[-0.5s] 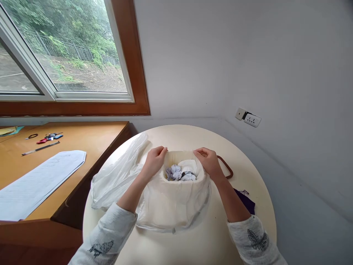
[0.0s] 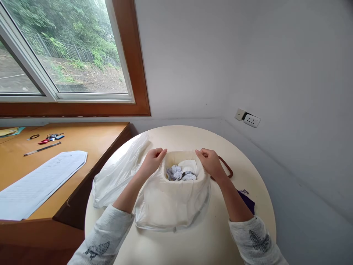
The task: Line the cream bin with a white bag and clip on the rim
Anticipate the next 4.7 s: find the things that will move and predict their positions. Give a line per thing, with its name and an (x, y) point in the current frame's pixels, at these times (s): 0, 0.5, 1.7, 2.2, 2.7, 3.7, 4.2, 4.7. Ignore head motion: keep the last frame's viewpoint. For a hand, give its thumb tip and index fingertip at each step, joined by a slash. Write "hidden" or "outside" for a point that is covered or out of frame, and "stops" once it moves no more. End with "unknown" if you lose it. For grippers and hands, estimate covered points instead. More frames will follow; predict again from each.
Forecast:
white liner bag: (174, 204) (173, 206) (170, 197) stops
brown bin rim: (223, 167) (223, 167) (215, 166) (209, 140) (167, 127) (158, 124) (161, 131) (165, 136)
left hand: (167, 150)/(157, 158) (162, 151)/(154, 160) (161, 187)/(165, 156) (146, 170)/(151, 147) (158, 142)/(163, 145) (162, 148)/(164, 147) (163, 157)/(169, 155) (159, 153)/(164, 148)
right hand: (197, 152)/(208, 159) (200, 152)/(206, 161) (213, 178)/(212, 178) (211, 151)/(212, 150) (174, 158)/(170, 159) (195, 142)/(190, 127) (193, 143)/(185, 135) (195, 143)/(188, 136)

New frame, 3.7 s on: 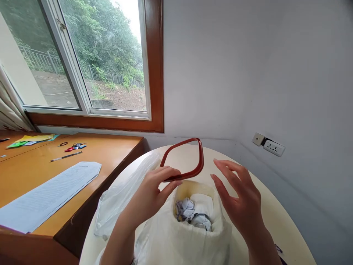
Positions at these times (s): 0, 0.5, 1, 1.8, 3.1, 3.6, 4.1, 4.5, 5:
brown bin rim: (183, 160) (184, 168) (190, 176) (191, 167) (197, 204) stops
left hand: (181, 180)/(182, 180) (181, 192)/(187, 190) (178, 188)/(183, 183) (168, 169)/(168, 169) (179, 183)/(177, 196) (180, 188)/(181, 191) (179, 191)/(177, 195) (179, 193)/(182, 186) (180, 191)/(184, 184)
right hand: (217, 178)/(214, 162) (215, 179)/(207, 168) (218, 179)/(210, 171) (216, 174)/(216, 168) (221, 196)/(215, 198) (220, 197)/(216, 200) (219, 194)/(212, 194) (218, 193)/(215, 197) (214, 194)/(210, 189)

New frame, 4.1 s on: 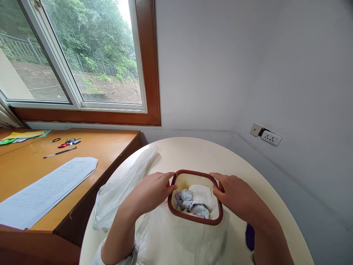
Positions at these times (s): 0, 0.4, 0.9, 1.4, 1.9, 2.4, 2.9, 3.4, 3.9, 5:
cream plastic bin: (195, 210) (195, 210) (195, 210) (195, 210) (195, 210) (195, 210) (195, 210) (195, 210) (195, 210) (173, 166)
white liner bag: (183, 239) (183, 239) (183, 239) (183, 239) (183, 239) (183, 239) (183, 239) (183, 239) (183, 239) (180, 191)
brown bin rim: (195, 197) (195, 196) (195, 195) (195, 195) (195, 195) (195, 195) (195, 195) (195, 195) (195, 195) (172, 153)
crumpled paper scraps: (191, 203) (191, 203) (191, 203) (191, 203) (191, 203) (191, 203) (191, 203) (191, 203) (191, 203) (175, 157)
left hand: (176, 184)/(174, 188) (176, 186)/(179, 178) (177, 184)/(181, 176) (177, 207)/(180, 173) (176, 210)/(180, 173) (178, 210)/(179, 172) (178, 211)/(180, 174) (178, 211)/(181, 175) (177, 210)/(179, 174) (178, 163)/(173, 166)
right hand: (217, 185)/(210, 185) (216, 184)/(212, 188) (212, 185)/(208, 181) (219, 210)/(210, 179) (219, 215)/(211, 177) (219, 216)/(211, 176) (218, 217)/(211, 177) (219, 217)/(212, 176) (218, 217)/(211, 176) (218, 186)/(217, 169)

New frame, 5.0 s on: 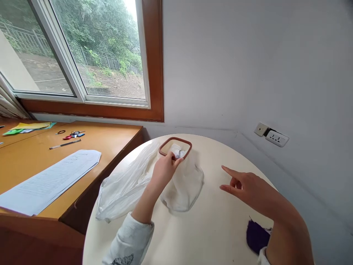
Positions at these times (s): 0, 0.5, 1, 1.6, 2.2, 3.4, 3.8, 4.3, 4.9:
cream plastic bin: (176, 162) (173, 154) (172, 146) stops
white liner bag: (183, 187) (184, 171) (183, 163) (176, 162) stops
brown bin rim: (175, 149) (172, 141) (171, 135) stops
purple cloth: (258, 237) (258, 237) (266, 245) (217, 222) (167, 185) stops
crumpled paper scraps: (178, 153) (172, 145) hidden hidden hidden hidden hidden hidden hidden
left hand: (182, 159)/(177, 162) (181, 154)/(179, 145) (179, 149)/(177, 139) (166, 172)/(168, 159) (149, 216)/(154, 216) (172, 223)/(178, 206) (173, 224)/(179, 205) (179, 238)/(187, 215) (179, 238)/(187, 215)
right hand: (223, 184)/(222, 166) (224, 189)/(221, 172) (270, 248)/(263, 230) (215, 248)/(214, 220) (159, 200)/(164, 183) (210, 232)/(206, 206) (212, 229)/(206, 207) unknown

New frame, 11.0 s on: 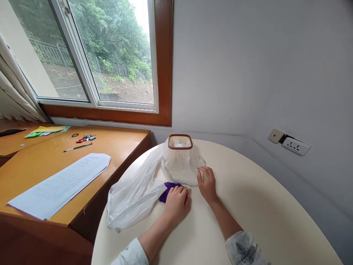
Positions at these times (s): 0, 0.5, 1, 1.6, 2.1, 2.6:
cream plastic bin: (180, 154) (180, 154) (190, 157) (211, 176) (207, 189) (207, 194)
white liner bag: (182, 169) (182, 169) (184, 172) (208, 199) (205, 216) (206, 221)
brown bin rim: (180, 141) (180, 141) (198, 150) (229, 175) (222, 186) (219, 189)
crumpled paper scraps: hidden (180, 145) (193, 153) (206, 172) (221, 196) (220, 198)
left hand: (185, 196)/(188, 200) (183, 194)/(185, 197) (184, 195)/(185, 198) (189, 198)/(187, 181) (198, 212)/(190, 179) (201, 221)/(191, 181)
right hand: (199, 173)/(196, 169) (190, 153)/(189, 145) (203, 166)/(204, 164) (238, 202)/(236, 197) (240, 215)/(237, 211) (244, 222)/(239, 215)

